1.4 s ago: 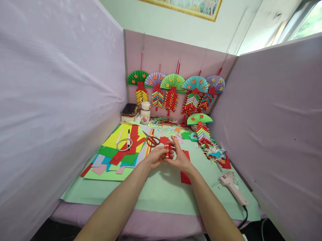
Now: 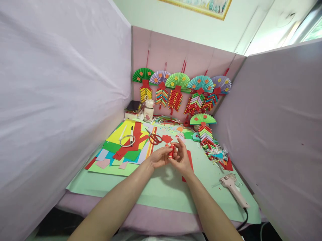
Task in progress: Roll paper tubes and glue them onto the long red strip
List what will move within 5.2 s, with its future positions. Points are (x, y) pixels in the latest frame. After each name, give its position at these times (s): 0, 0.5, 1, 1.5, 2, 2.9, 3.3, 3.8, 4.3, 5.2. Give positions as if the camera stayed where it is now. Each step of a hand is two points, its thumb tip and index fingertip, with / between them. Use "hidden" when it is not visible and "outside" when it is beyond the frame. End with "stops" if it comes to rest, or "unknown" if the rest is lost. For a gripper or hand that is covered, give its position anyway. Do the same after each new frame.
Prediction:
left hand: (173, 149)/(174, 148) (174, 146)/(176, 147) (175, 148)/(177, 149) (174, 148)/(176, 148) (176, 149)/(177, 150) (178, 150)/(175, 149) (177, 149)/(176, 147) (169, 144)/(168, 139) (172, 146)/(169, 142) (176, 153)/(171, 148)
right hand: (169, 158)/(178, 139) (173, 157)/(181, 139) (174, 159)/(180, 141) (174, 162)/(179, 142) (173, 160)/(177, 143) (175, 153)/(175, 153) (175, 153)/(175, 152) (175, 153)/(176, 150) (179, 150)/(178, 150) (171, 141)/(170, 140)

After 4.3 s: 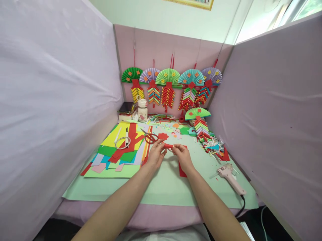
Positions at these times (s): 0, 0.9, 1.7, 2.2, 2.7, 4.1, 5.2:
small red paper tube: (168, 146) (167, 150) (172, 153) (176, 154) (175, 160) (168, 171) (168, 170)
white pen: (118, 135) (118, 135) (112, 123) (188, 151) (192, 167) (175, 175) (175, 173)
left hand: (165, 143)/(163, 140) (170, 150)/(166, 145) unknown
right hand: (173, 147)/(172, 147) (164, 139)/(163, 138) (115, 131)/(118, 132) (193, 154)/(193, 155) (197, 169)/(195, 170) (177, 174)/(177, 177) (178, 173)/(176, 174)

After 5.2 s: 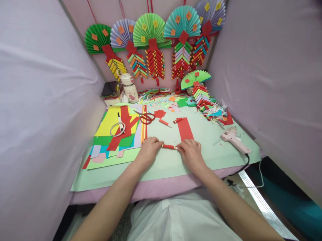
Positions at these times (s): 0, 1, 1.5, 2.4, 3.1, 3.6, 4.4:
small red paper tube: (169, 147) (168, 147) (170, 134) (158, 131) (188, 131) (188, 132) (190, 134)
white pen: (177, 148) (176, 148) (176, 140) (160, 142) (155, 137) stops
pale pink hot glue gun: (234, 140) (234, 140) (234, 140) (234, 140) (231, 136) (231, 140) (216, 140)
left hand: (160, 146)/(164, 143) (159, 147)/(162, 138) (169, 136)/(171, 130) (158, 129)/(159, 128) (191, 133)/(189, 130) (192, 136)/(190, 132) (193, 138)/(190, 134)
right hand: (179, 148)/(178, 149) (180, 148)/(177, 150) (177, 139)/(175, 141) (189, 141)/(186, 137) (232, 141)/(235, 138) (231, 144)/(226, 147) (218, 145)/(210, 147)

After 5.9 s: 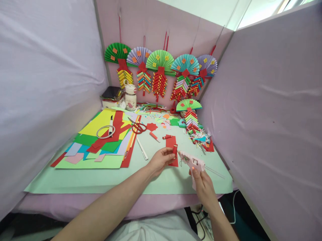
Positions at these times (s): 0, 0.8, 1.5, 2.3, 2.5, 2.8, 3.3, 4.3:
small red paper tube: (175, 151) (177, 153) (176, 153) (175, 151) (175, 150) (174, 148) (180, 137) (174, 139)
pale pink hot glue gun: (194, 164) (197, 163) (196, 164) (214, 165) (210, 160) (211, 164) stops
left hand: (177, 155)/(175, 151) (177, 156)/(177, 154) (177, 155)/(178, 153) (175, 153)/(174, 150) (174, 152)/(174, 149) (174, 151)/(174, 146) (172, 153)/(174, 148) (174, 162)/(174, 157)
right hand: (195, 169)/(190, 174) (197, 168)/(191, 171) (197, 169)/(191, 174) (212, 168)/(217, 170) (209, 164)/(216, 163) (186, 155)/(183, 156) (181, 141)/(181, 140) (179, 140)/(179, 140)

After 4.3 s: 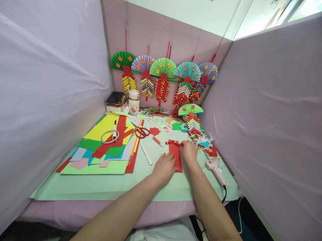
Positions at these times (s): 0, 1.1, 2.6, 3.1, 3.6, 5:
white pen: (146, 153) (146, 153) (146, 153) (146, 153) (146, 153) (196, 156)
left hand: (178, 168)/(178, 163) (178, 168)/(178, 162) (171, 142)/(171, 145) (170, 142)/(171, 144) (170, 142)/(170, 145) (173, 159)/(176, 153)
right hand: (182, 145)/(182, 145) (182, 146)/(180, 144) (179, 144)/(177, 145) (179, 143)/(177, 144) (177, 143)/(177, 145) (198, 164)/(195, 163)

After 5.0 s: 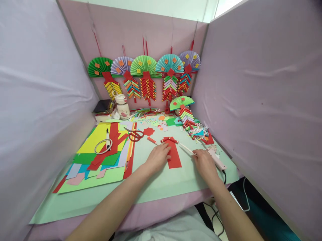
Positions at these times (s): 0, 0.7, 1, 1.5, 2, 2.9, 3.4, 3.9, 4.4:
white pen: (187, 149) (180, 146) (178, 145) (177, 146) (179, 148) (132, 138) (134, 138) (137, 141) (139, 140)
left hand: (169, 156)/(172, 150) (167, 147)/(171, 145) (167, 143)/(171, 138) (167, 144)/(171, 140) (167, 144)/(171, 139) (134, 132)/(135, 135) (135, 134)/(137, 136) (139, 135)/(141, 137) (140, 136)/(143, 137)
right hand: (195, 155)/(192, 155) (183, 149)/(182, 148) (182, 148)/(179, 145) (181, 148)/(179, 148) (190, 153)/(189, 155) (162, 152)/(164, 147) (172, 144)/(171, 140) (172, 142)/(174, 141) (176, 136)/(177, 133)

